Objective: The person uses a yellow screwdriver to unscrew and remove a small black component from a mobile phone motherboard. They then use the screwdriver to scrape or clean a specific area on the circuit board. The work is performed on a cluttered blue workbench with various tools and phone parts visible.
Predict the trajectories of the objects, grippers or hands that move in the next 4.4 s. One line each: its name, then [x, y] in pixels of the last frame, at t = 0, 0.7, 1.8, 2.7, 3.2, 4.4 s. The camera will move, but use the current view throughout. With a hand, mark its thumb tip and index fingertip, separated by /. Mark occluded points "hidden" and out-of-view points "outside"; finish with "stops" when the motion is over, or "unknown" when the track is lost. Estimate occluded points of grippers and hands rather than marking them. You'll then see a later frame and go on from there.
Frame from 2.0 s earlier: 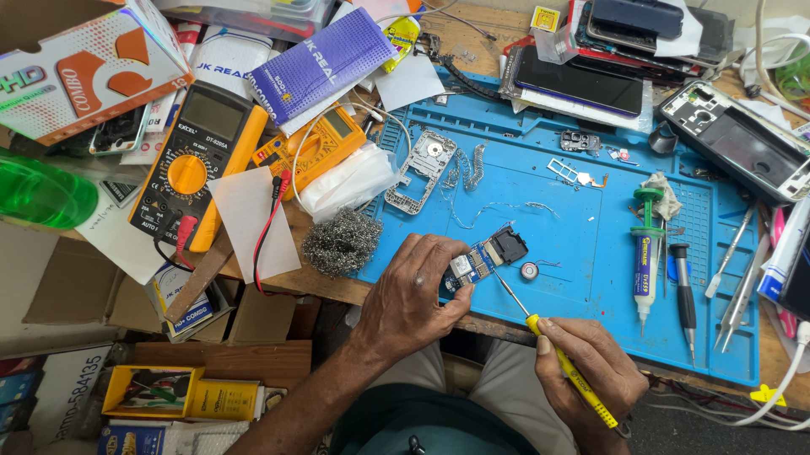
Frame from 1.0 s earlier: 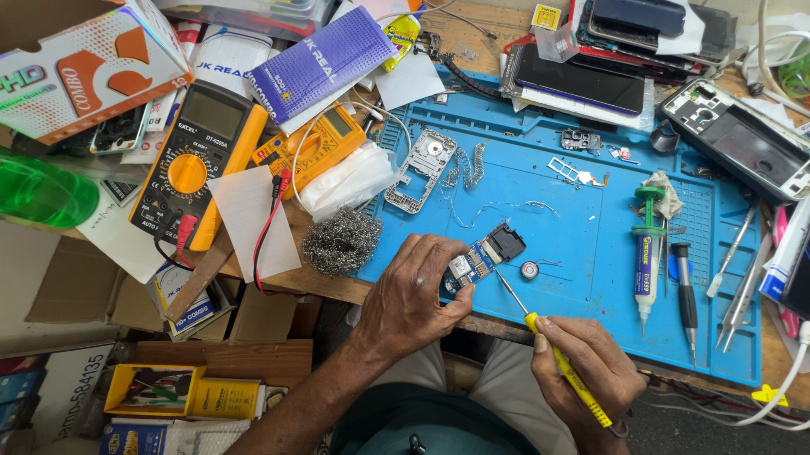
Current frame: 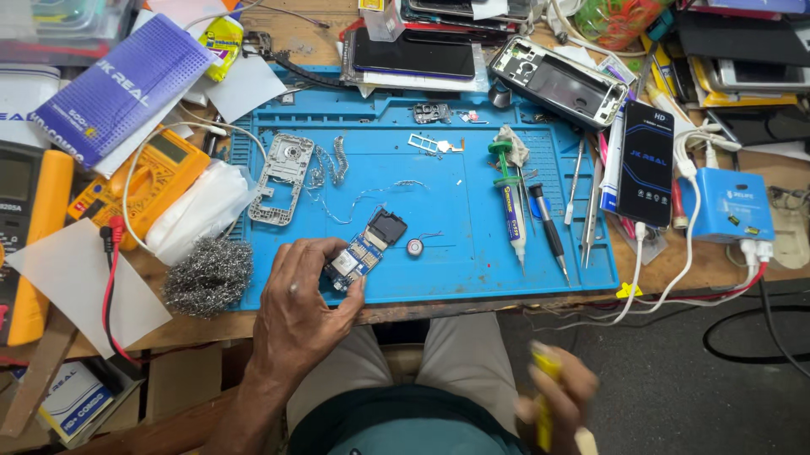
yellow-handled soldering iron (screwdriver-like tool): [545, 385] [532, 376] [449, 326] [448, 329] [449, 327] [455, 322]
right hand: [511, 381]/[526, 353] [508, 391]/[522, 348] [427, 313]/[431, 295] [427, 316]/[431, 298] [427, 312]/[431, 294] [436, 309]/[439, 294]

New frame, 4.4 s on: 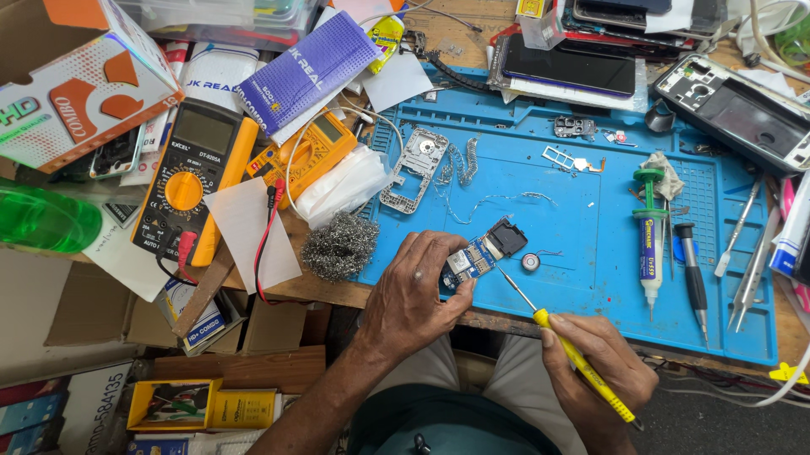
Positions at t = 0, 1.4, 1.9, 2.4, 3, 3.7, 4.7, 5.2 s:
yellow-handled soldering iron (screwdriver-like tool): [568, 348] [556, 352] [554, 350] [555, 351] [562, 352] [557, 353] [664, 405] [638, 407]
right hand: [548, 329]/[557, 314] [537, 335]/[544, 321] [537, 334]/[542, 320] [535, 334]/[541, 321] [544, 333]/[550, 319] [539, 335]/[545, 322] [647, 393]/[662, 389] [619, 425]/[642, 406]

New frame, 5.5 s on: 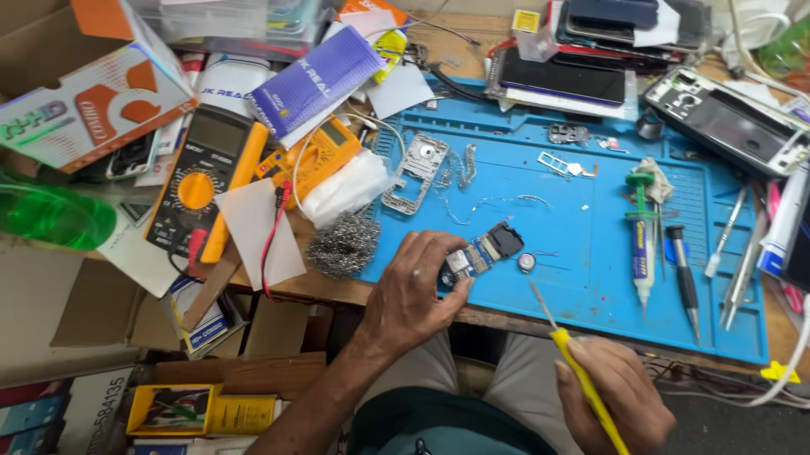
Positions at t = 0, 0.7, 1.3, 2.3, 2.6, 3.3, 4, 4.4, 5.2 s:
yellow-handled soldering iron (screwdriver-like tool): [578, 373] [552, 350] [550, 348] [638, 293] [626, 296] [616, 294] [609, 296] [616, 297] [561, 344]
left hand: [467, 281]/[459, 243] [466, 281]/[459, 244] [465, 280]/[459, 245] [477, 259]/[491, 231] [538, 211]/[545, 207] [533, 210]/[540, 207] [527, 209]/[538, 209] [527, 208]/[543, 207] [462, 279]/[460, 234]
right hand: [563, 358]/[577, 342] [535, 334]/[543, 319] [535, 332]/[542, 319] [616, 273]/[628, 256] [605, 275]/[617, 255] [593, 275]/[603, 254] [587, 277]/[598, 257] [597, 280]/[610, 259] [543, 326]/[549, 312]

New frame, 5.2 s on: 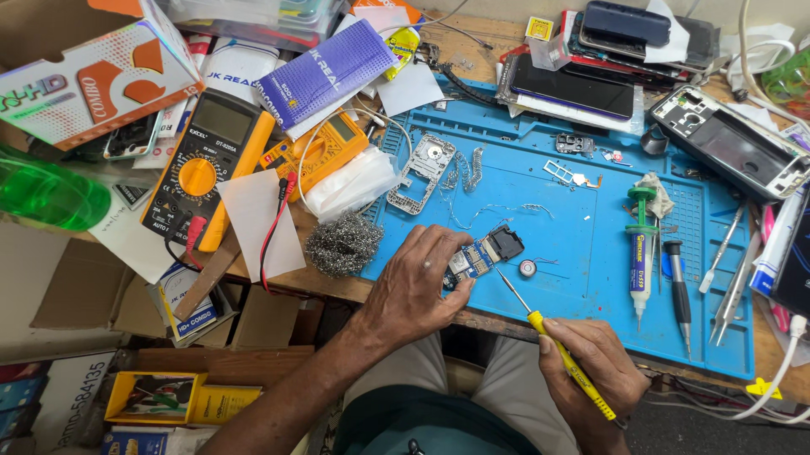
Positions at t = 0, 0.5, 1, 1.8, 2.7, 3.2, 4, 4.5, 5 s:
yellow-handled soldering iron (screwdriver-like tool): [561, 351] [556, 349] [561, 350] [605, 301] [554, 352] [556, 352] [559, 350] [561, 350] [570, 344]
right hand: [543, 333]/[551, 319] [539, 333]/[547, 319] [546, 333]/[551, 320] [585, 289]/[599, 265] [542, 331]/[545, 317] [542, 332]/[545, 319] [544, 329]/[547, 316] [550, 329]/[550, 317] [560, 324]/[560, 313]

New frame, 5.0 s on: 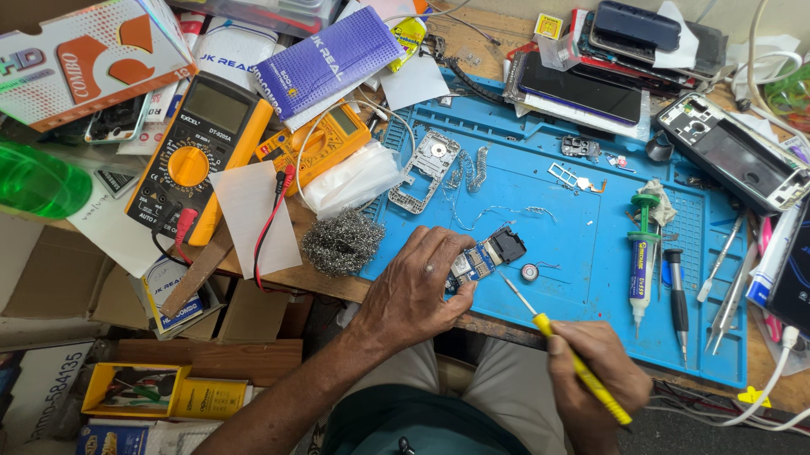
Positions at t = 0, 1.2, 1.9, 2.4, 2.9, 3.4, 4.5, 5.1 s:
yellow-handled soldering iron (screwdriver-like tool): [570, 353] [611, 311] [579, 351] [561, 358] [559, 357] [559, 357] [656, 326] [640, 350]
left hand: [468, 286]/[468, 242] [469, 294]/[469, 249] [470, 288]/[468, 243] [469, 289]/[467, 244] [468, 291]/[467, 245] [468, 292]/[467, 246] [544, 287]/[543, 280] [544, 296]/[551, 275]
right hand: [560, 333]/[561, 321] [590, 298]/[604, 276] [566, 331]/[571, 318] [548, 336]/[551, 325] [549, 336]/[551, 324] [546, 335]/[550, 323] [624, 310]/[641, 291] [622, 334]/[635, 307]

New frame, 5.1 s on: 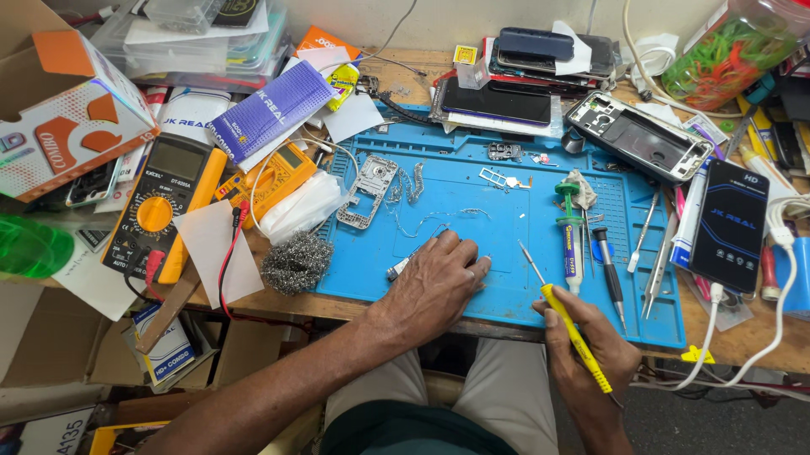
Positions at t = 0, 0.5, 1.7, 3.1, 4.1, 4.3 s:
yellow-handled soldering iron (screwdriver-like tool): [567, 322] [550, 324] [553, 321] [562, 325] stops
left hand: [479, 285]/[484, 266] [472, 280]/[483, 262] [469, 280]/[480, 263] [462, 283]/[487, 266] stops
right hand: [551, 310]/[557, 284] [535, 308]/[536, 288] [537, 304]/[540, 284] [547, 306]/[546, 289] stops

